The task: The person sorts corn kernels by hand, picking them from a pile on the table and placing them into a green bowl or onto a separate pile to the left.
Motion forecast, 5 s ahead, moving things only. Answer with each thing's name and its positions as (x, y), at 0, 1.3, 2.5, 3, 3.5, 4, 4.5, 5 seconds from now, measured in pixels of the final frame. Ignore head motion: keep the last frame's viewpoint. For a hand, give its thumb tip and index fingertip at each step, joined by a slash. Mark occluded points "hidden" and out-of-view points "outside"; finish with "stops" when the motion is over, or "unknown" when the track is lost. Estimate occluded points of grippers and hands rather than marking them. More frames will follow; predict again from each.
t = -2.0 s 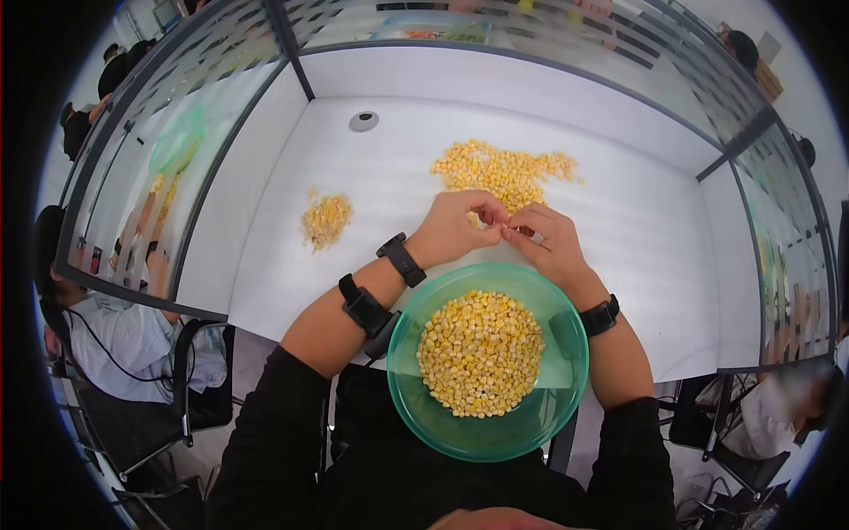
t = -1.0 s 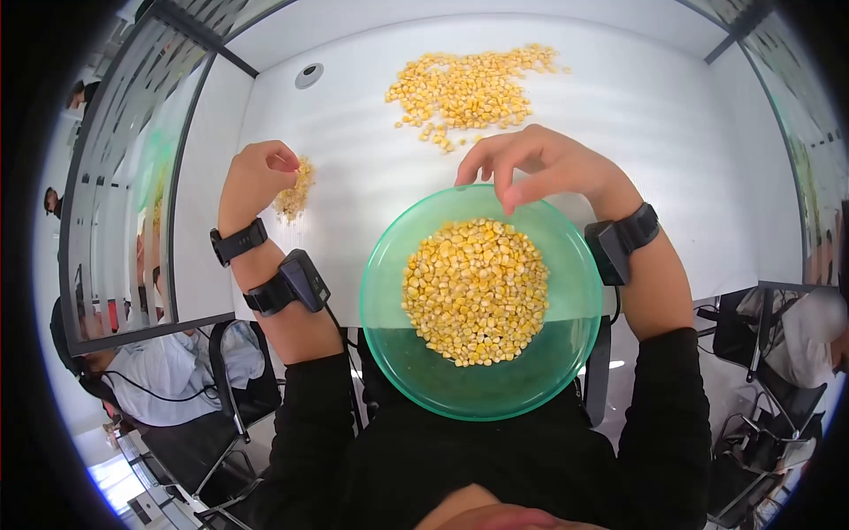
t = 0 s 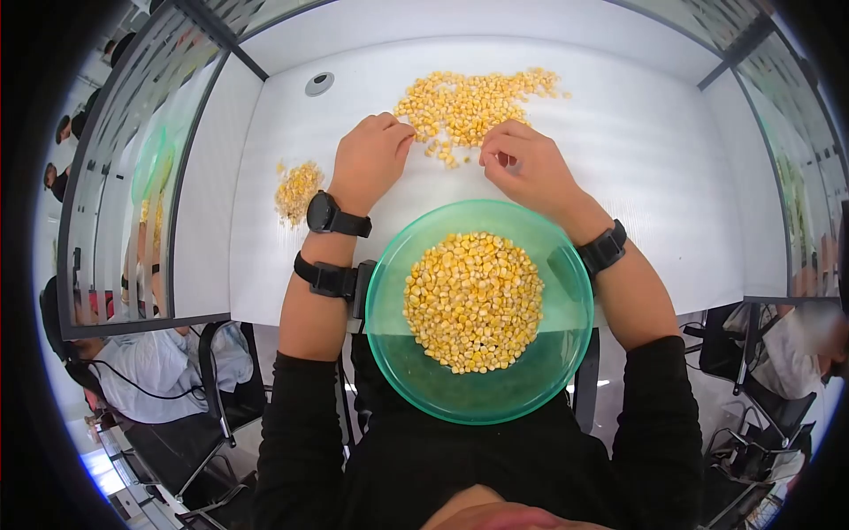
yellow corn kernel: hidden hidden hidden hidden (484, 131) (471, 146) (472, 146) (498, 163)
left hand: (405, 139)/(409, 132) (440, 215)/(443, 209) (459, 167)/(462, 124) (466, 180)/(470, 141) (467, 170)/(466, 145) (472, 163)/(464, 151) (465, 153)/(464, 144) (426, 135)/(441, 118)
right hand: (489, 162)/(488, 161) (492, 143)/(493, 141) (488, 151)/(477, 138) (499, 140)/(490, 128) (486, 137)/(489, 126) (477, 149)/(473, 148) (479, 144)/(472, 139) (498, 174)/(493, 164)

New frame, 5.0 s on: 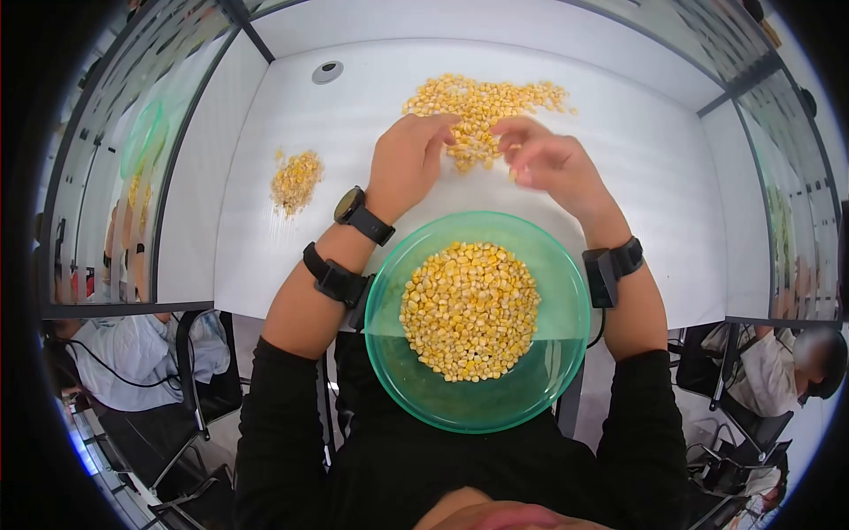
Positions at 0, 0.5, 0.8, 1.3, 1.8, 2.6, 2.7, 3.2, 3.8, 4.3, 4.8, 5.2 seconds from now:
left hand: (438, 137)/(455, 121) (440, 135)/(449, 114) (456, 136)/(458, 118) (475, 151)/(475, 133) (473, 163)/(473, 145) (472, 164)/(471, 147) (472, 163)/(470, 148) (471, 164)/(470, 150) (471, 163)/(470, 152) (470, 164)/(471, 151) (476, 159)/(477, 150) (474, 159)/(479, 151)
right hand: (511, 185)/(507, 175) (528, 155)/(521, 154) (505, 168)/(502, 159) (505, 159)/(495, 137) (506, 156)/(495, 136) (516, 152)/(512, 142) (518, 152)/(514, 142) (514, 155)/(512, 145) (519, 151)/(511, 139) (512, 148)/(512, 141) (495, 153)/(490, 144) (491, 154)/(494, 142)

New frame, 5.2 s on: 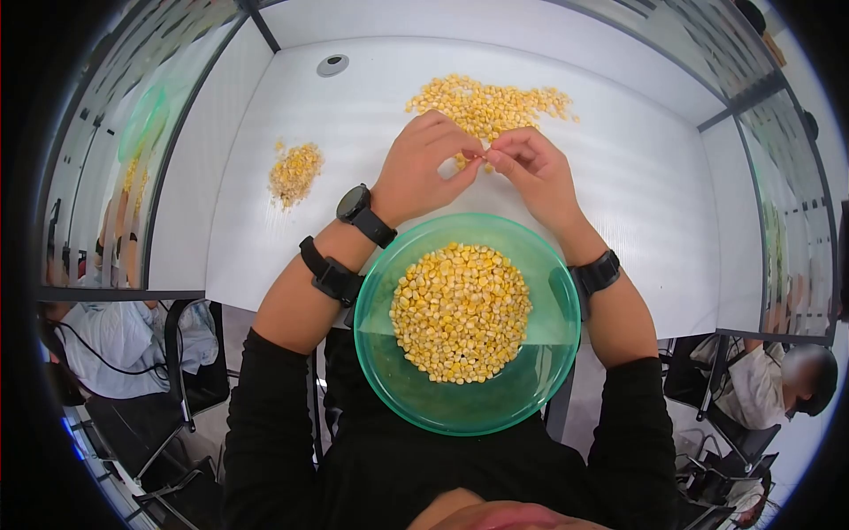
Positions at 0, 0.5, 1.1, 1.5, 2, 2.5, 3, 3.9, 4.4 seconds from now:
yellow corn kernel: (484, 155) (483, 158) (485, 156) (485, 161) (498, 219) hidden hidden hidden hidden
left hand: (471, 161)/(477, 153) (469, 163)/(474, 158) (471, 165)/(478, 160) (468, 160)/(470, 156) (341, 134)/(331, 138) (307, 151)/(304, 147) (400, 130)/(377, 138) (462, 166)/(463, 137) (461, 163)/(459, 137)
right hand: (489, 158)/(492, 146) (489, 161)/(491, 151) (491, 157)/(490, 150) (489, 163)/(488, 154) (503, 231)/(502, 213) (523, 193)/(505, 217) (521, 152)/(519, 137) (520, 157)/(515, 143) (507, 167)/(506, 160)

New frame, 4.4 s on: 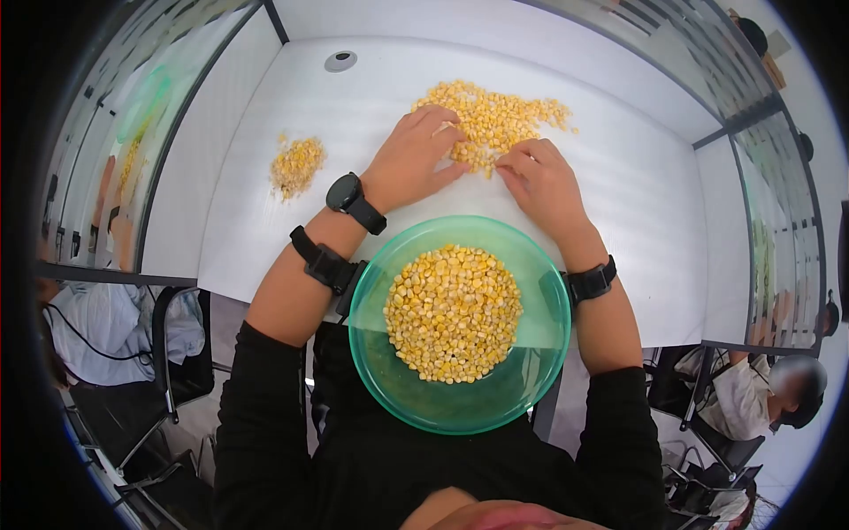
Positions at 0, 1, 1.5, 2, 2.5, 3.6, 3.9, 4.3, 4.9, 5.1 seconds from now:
left hand: (461, 166)/(461, 141) (458, 167)/(458, 151) (457, 168)/(460, 154) (453, 157)/(456, 145) (434, 137)/(449, 130) (449, 173)/(445, 170) (447, 177)/(445, 169) (442, 202)/(447, 203) (463, 179)/(464, 175) (462, 179)/(463, 175)
right hand: (506, 173)/(505, 166) (508, 170)/(504, 162) (509, 173)/(505, 159) (512, 177)/(524, 158) (525, 153)/(517, 161) (501, 174)/(508, 179) (500, 174)/(507, 178) (502, 173)/(507, 180) (514, 162)/(509, 148) (515, 162)/(515, 156)

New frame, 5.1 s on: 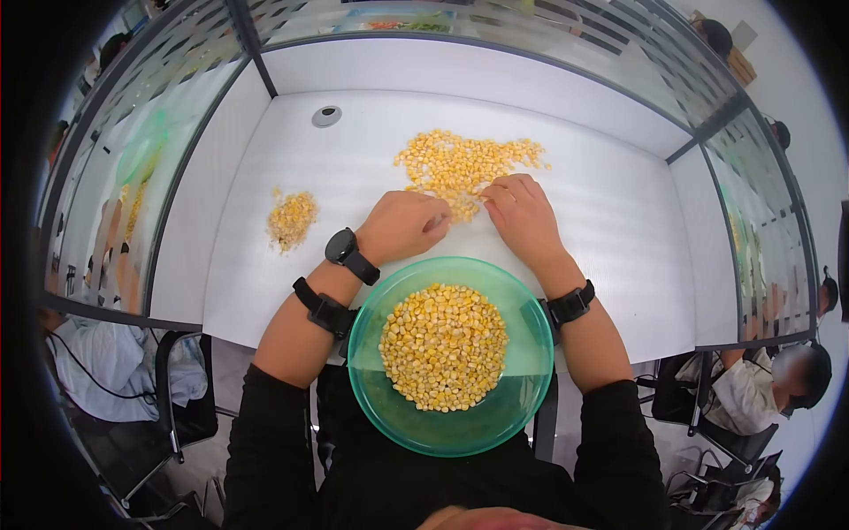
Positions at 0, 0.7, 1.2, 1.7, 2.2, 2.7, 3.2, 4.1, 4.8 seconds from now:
yellow corn kernel: hidden (458, 211) (457, 214) (453, 225) (450, 231) (472, 234) (480, 302) hidden hidden
left hand: (443, 224)/(444, 220) (450, 218)/(452, 209) (448, 220)/(450, 218) (446, 234)/(437, 230) (448, 240)/(436, 234) (436, 208)/(426, 211) (326, 182)/(322, 185) (374, 179)/(381, 170) (450, 218)/(456, 208)
right hand: (490, 204)/(490, 198) (462, 219)/(460, 209) (463, 220)/(463, 214) (459, 230)/(458, 224) (455, 238)/(455, 231) (472, 241)/(473, 234) (483, 307)/(481, 295) (466, 236)/(460, 227) (476, 223)/(478, 216)

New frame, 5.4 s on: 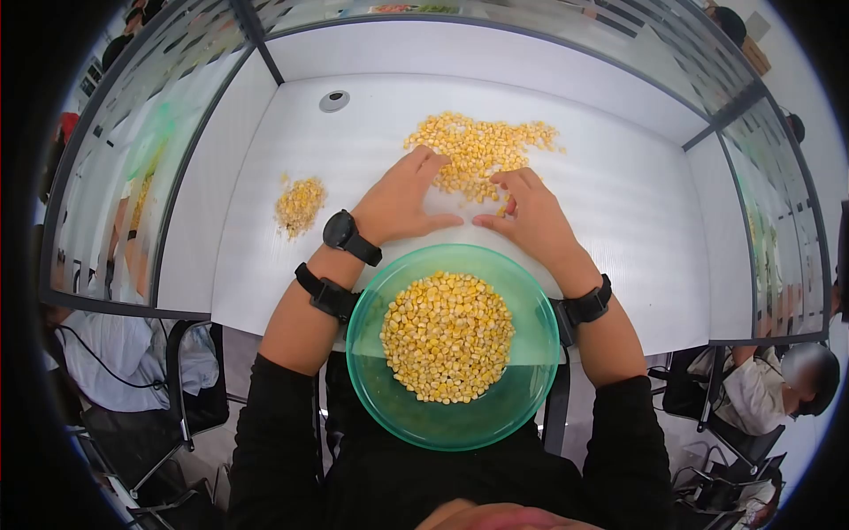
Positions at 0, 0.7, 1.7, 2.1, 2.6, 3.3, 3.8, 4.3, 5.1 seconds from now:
yellow corn kernel: hidden hidden hidden hidden hidden hidden (486, 168) (490, 175) (472, 196)
left hand: (451, 207)/(447, 163) (459, 210)/(444, 147) (462, 211)/(466, 187) (454, 183)/(455, 164) (473, 205)/(466, 163) (471, 209)/(466, 163) (459, 185)/(479, 162) (429, 154)/(481, 171) (461, 196)/(465, 194)
right hand: (480, 219)/(495, 186) (504, 192)/(524, 167) (499, 191)/(495, 173) (496, 194)/(491, 177) (494, 191)/(490, 177) (494, 192)/(489, 181) (493, 188)/(493, 169) (490, 185)/(495, 169) (476, 201)/(475, 188)

